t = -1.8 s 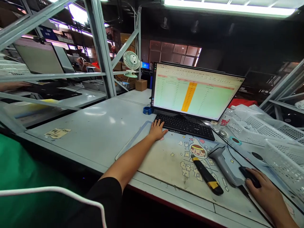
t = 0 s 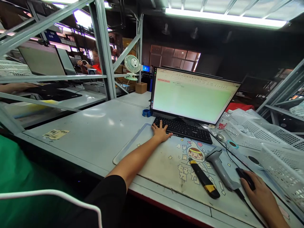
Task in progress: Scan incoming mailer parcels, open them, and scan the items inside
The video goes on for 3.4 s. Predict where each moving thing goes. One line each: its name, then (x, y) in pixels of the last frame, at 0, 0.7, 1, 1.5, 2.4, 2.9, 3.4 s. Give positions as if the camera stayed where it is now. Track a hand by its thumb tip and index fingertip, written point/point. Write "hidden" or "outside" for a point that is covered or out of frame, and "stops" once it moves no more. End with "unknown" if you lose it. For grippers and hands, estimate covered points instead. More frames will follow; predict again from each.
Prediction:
left hand: (173, 133)/(166, 125) (173, 133)/(166, 124) (173, 133)/(167, 124) (173, 133)/(168, 124) (173, 135)/(171, 129) stops

